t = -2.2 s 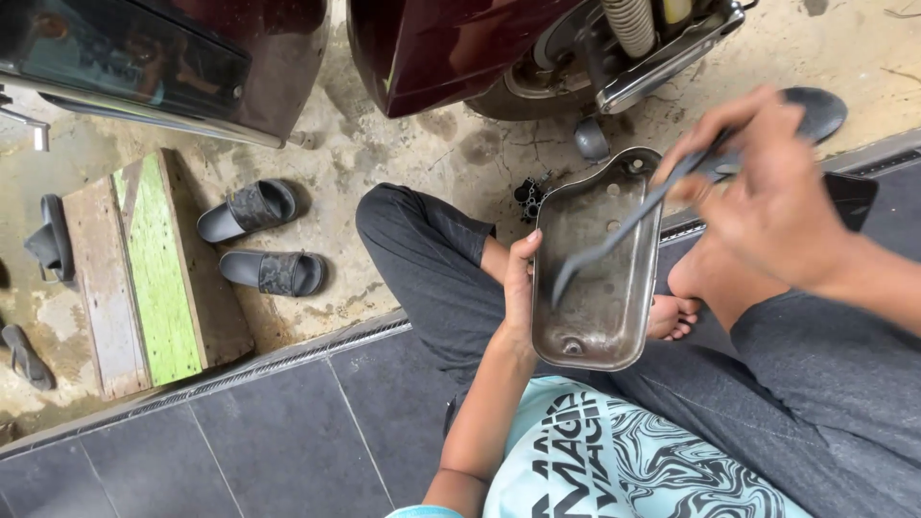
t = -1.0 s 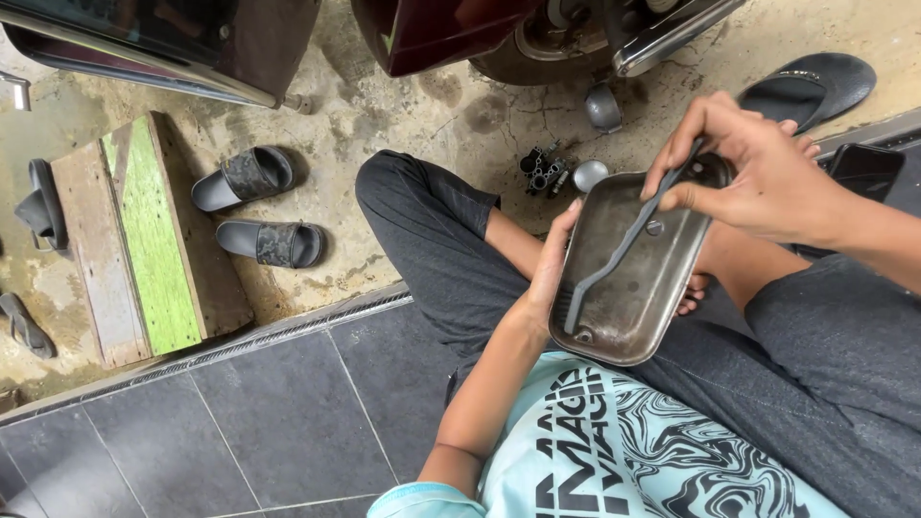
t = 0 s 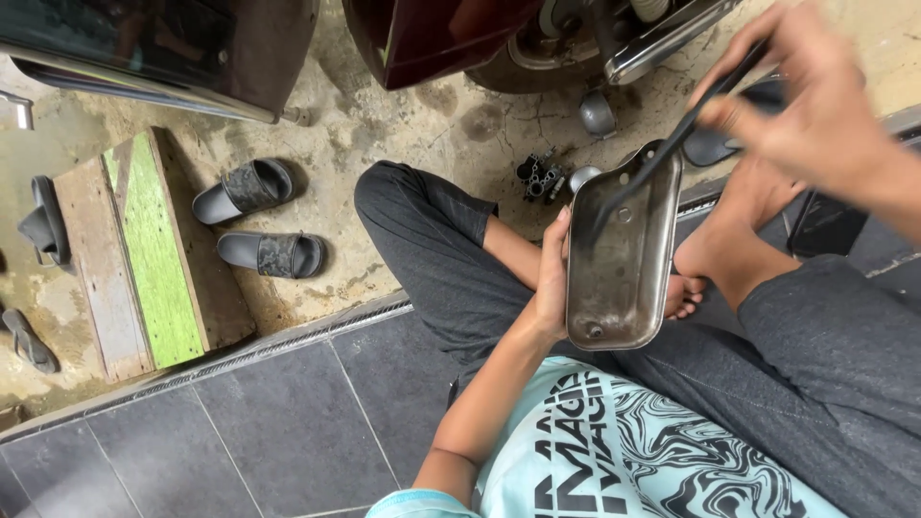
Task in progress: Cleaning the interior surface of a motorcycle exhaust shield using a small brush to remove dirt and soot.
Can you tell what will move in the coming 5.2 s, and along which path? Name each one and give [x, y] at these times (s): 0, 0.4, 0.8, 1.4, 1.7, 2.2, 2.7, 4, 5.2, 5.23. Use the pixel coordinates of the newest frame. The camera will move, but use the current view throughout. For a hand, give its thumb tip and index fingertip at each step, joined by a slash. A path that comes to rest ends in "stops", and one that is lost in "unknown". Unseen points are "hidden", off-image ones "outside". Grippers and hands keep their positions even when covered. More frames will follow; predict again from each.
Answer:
metal exhaust shield: [622, 250] [602, 242] [610, 235] [617, 241] [613, 249] [635, 196] [601, 195] [673, 211] [618, 205] [611, 201]
small dark gray brush: [669, 147] [666, 150] [671, 160] [694, 147] [689, 156] [750, 179] [893, 51] [768, 170] hidden hidden
left hand: [573, 212]/[656, 220] [548, 188]/[630, 198] [557, 189]/[612, 174] [565, 210]/[646, 215] [560, 213]/[638, 214] [562, 185]/[596, 208] [524, 175]/[591, 160] [581, 173]/[650, 129] [525, 200]/[597, 142] [518, 198]/[592, 136]
right hand: [688, 141]/[713, 90] [684, 134]/[716, 85] [697, 123]/[720, 72] [724, 124]/[744, 72] [707, 154]/[722, 86] [798, 101]/outside [854, 52]/outside [814, 114]/outside unknown

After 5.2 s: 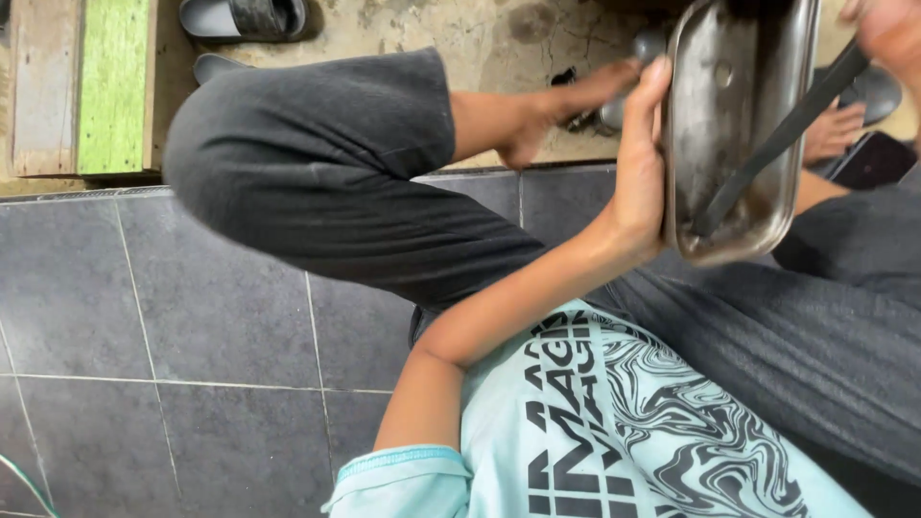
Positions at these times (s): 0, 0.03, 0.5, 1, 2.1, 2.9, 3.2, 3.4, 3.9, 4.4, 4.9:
metal exhaust shield: [738, 115] [735, 108] [565, 100] [632, 90] outside outside outside outside outside [624, 8] [609, 2]
small dark gray brush: hidden hidden hidden [762, 50] hidden outside outside outside outside outside outside
left hand: [652, 76]/[727, 48] [649, 69]/[726, 37] [431, 72]/[508, 84] [496, 76]/[573, 45] outside [530, 42]/outside [556, 35]/outside [566, 22]/outside [564, 28]/outside [547, 32]/outside [543, 33]/outside

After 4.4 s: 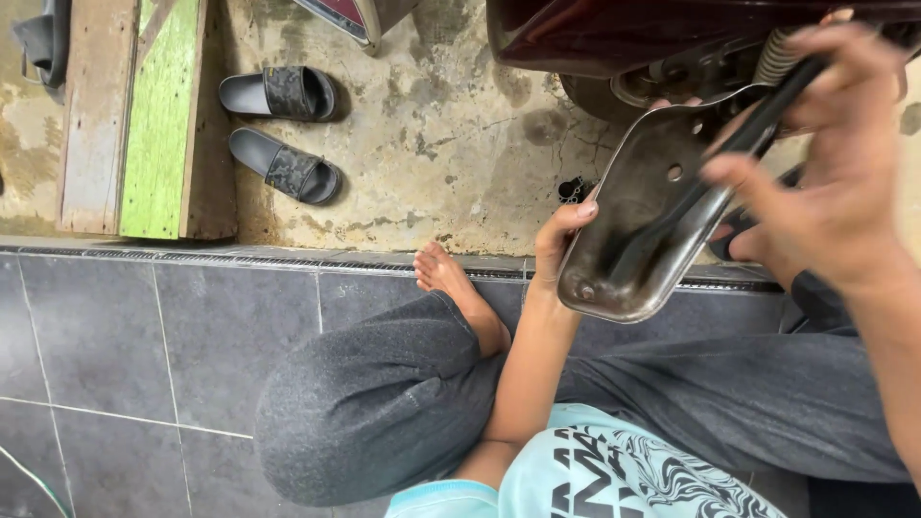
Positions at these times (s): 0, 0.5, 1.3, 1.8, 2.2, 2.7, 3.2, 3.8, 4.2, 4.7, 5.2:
metal exhaust shield: [656, 206] [645, 207] [645, 211] [645, 205] [641, 207] [630, 204] [639, 199] [647, 199] [645, 205] [646, 211] [627, 206]
small dark gray brush: [715, 170] [774, 99] [713, 154] [751, 108] [730, 112] [653, 180] [765, 127] [716, 164] [751, 143] [766, 125] [674, 182]
left hand: [587, 213]/[637, 170] [586, 225]/[633, 142] [570, 239]/[633, 142] [572, 227]/[639, 173] [567, 226]/[636, 135] [567, 220]/[617, 194] [584, 231]/[631, 104] [585, 232]/[630, 130] [586, 237]/[631, 114] [590, 238]/[644, 114] [560, 225]/[613, 174]
right hand: [735, 136]/[795, 70] [792, 85]/[822, 45] [732, 124]/[810, 51] [757, 99]/[821, 80] [696, 115]/[796, 26] [665, 148]/[756, 42] [740, 130]/[814, 50] [721, 152]/[823, 37] [737, 148]/[827, 42] [726, 139]/[843, 7] [688, 154]/[784, 25]

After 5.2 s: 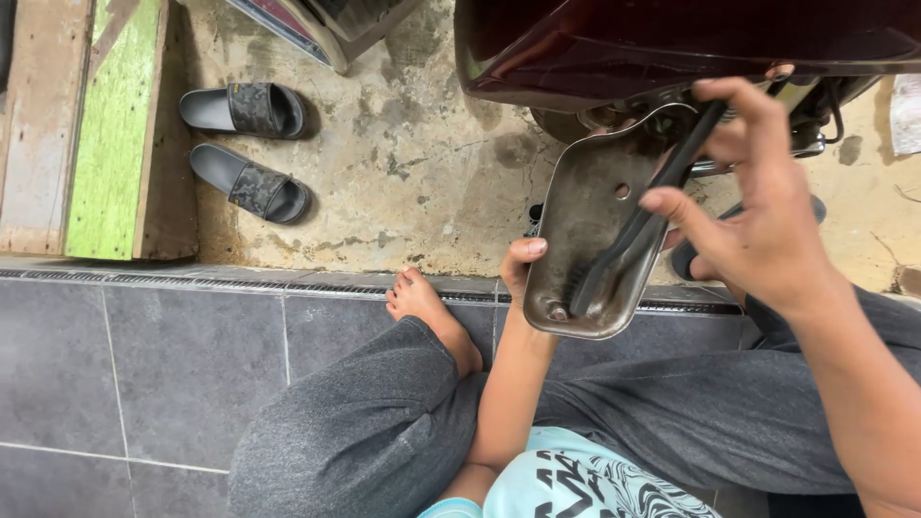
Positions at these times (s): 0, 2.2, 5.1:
metal exhaust shield: [604, 226] [515, 292] [610, 242]
small dark gray brush: [651, 204] hidden [697, 186]
left hand: [540, 244]/[591, 195] [468, 250]/[487, 236] [547, 283]/[596, 166]

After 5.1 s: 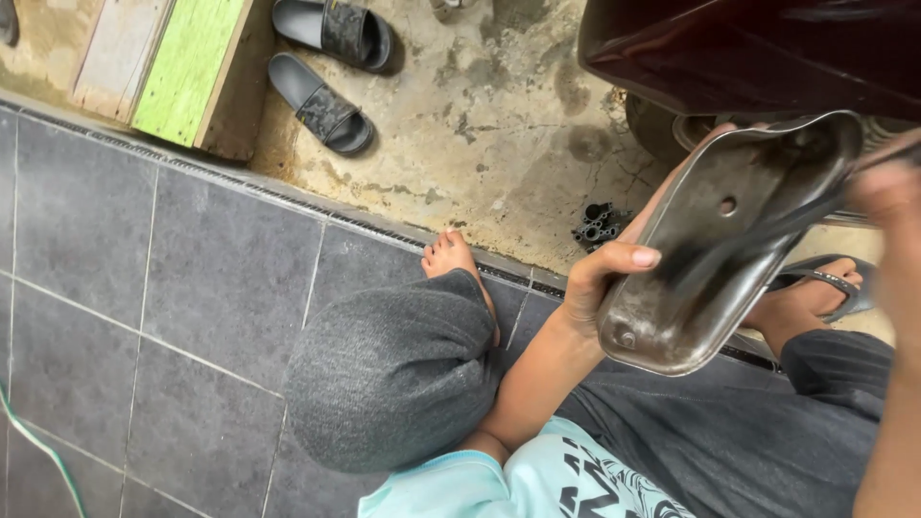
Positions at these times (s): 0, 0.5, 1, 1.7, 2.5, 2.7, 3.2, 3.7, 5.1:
metal exhaust shield: [715, 245] [703, 261] [699, 259] [697, 262] [700, 256] [688, 252] [681, 249] [688, 240] [679, 234]
small dark gray brush: [800, 217] [769, 249] [890, 186] [800, 225] [839, 195] [739, 239] [777, 215] [860, 162] [757, 205]
left hand: [649, 267]/[712, 169] [636, 275]/[716, 149] [638, 272]/[711, 157] [635, 270]/[700, 159] [648, 271]/[703, 153] [644, 270]/[705, 171] [628, 264]/[675, 179] [633, 260]/[682, 168] [631, 243]/[667, 168]
right hand: [846, 199]/[873, 180] [780, 242]/[876, 125] [873, 189]/outside [805, 222]/outside [820, 200]/outside [755, 219]/[859, 109] [786, 211]/[914, 99] [847, 153]/outside [781, 189]/[901, 116]

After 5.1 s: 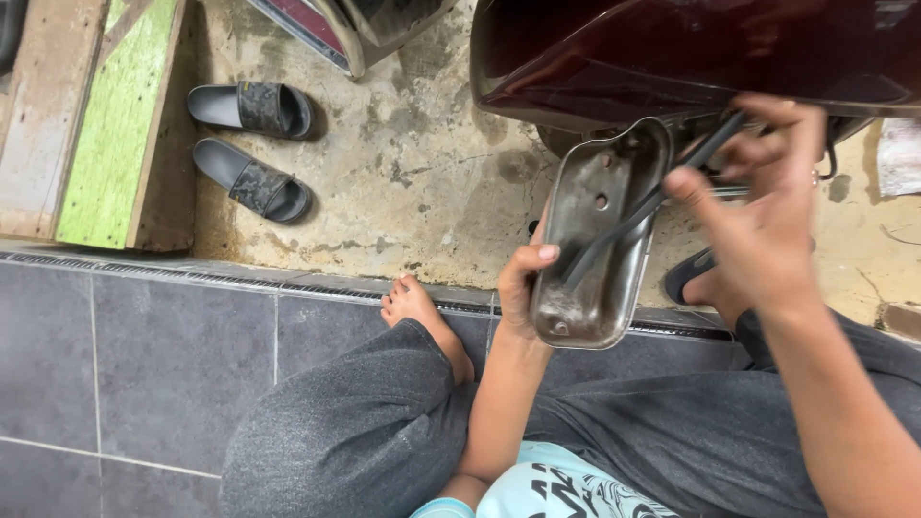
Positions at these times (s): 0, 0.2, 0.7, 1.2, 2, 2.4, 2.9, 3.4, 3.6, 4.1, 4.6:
metal exhaust shield: [597, 236] [604, 243] [597, 241] [611, 246] [615, 254] [623, 259] [637, 264] [634, 266] [627, 262] [627, 266] [599, 258]
small dark gray brush: [656, 199] [724, 142] [652, 191] [677, 196] [657, 221] [640, 239] [675, 217] [691, 208] [705, 187] [632, 234] [677, 186]
left hand: [553, 255]/[576, 176] [560, 262]/[583, 179] [547, 262]/[576, 197] [557, 262]/[595, 197] [547, 234]/[575, 232] [568, 231]/[615, 186] [584, 232]/[643, 145] [575, 238]/[631, 159] [569, 239]/[622, 156] [575, 241]/[618, 166] [569, 248]/[590, 156]
right hand: [673, 180]/[751, 101] [722, 117]/[808, 80] [675, 158]/[770, 89] [682, 188]/[790, 104] [671, 221]/[786, 138] [666, 233]/[777, 156] [693, 217]/[809, 144] [705, 206]/[824, 132] [716, 184]/[836, 110] [657, 220]/[757, 155] [695, 184]/[815, 128]

